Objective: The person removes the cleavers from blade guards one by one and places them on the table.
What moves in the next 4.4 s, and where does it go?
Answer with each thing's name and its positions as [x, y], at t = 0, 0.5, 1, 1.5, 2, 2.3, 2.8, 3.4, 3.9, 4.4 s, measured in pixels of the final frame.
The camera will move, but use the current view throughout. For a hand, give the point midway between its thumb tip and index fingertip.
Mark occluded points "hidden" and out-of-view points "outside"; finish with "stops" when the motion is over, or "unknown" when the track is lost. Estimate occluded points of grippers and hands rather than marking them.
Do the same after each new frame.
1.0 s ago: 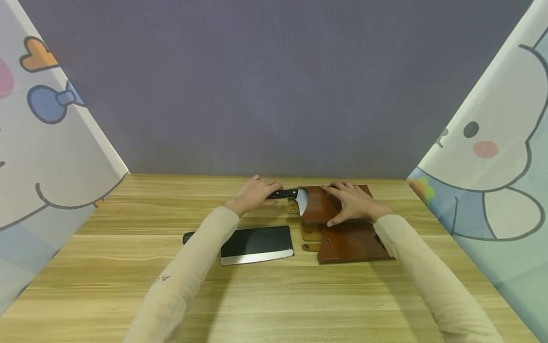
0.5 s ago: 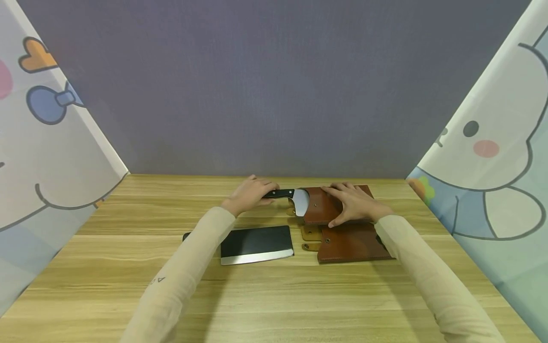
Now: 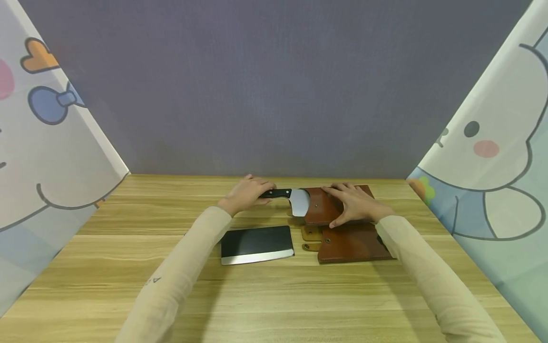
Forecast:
silver cleaver with black handle: [302, 201] [301, 201] [300, 202] [298, 202] [296, 203] [294, 203] [291, 203] [289, 203] [287, 203] [284, 203]
left hand: [273, 196] [269, 197] [267, 197] [263, 197] [260, 199] [258, 198] [255, 199] [252, 200] [249, 199] [247, 200]

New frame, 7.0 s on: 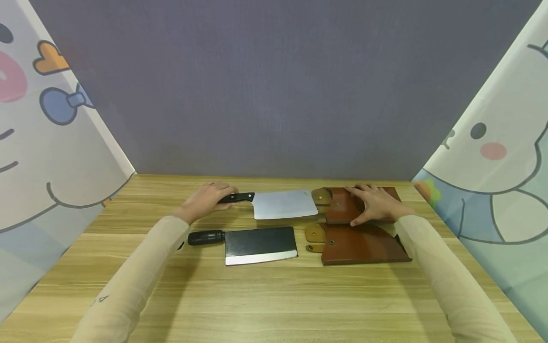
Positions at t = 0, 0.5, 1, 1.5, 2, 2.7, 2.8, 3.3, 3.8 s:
silver cleaver with black handle: [271, 205] [262, 206] [255, 209] [252, 209] [250, 210] stops
brown leather blade guard: [356, 205] [355, 203] [350, 202] [346, 201] [344, 201] stops
left hand: [232, 201] [223, 203] [217, 206] [213, 206] stops
right hand: [352, 208] [349, 205] [344, 203] [341, 202] [337, 203] stops

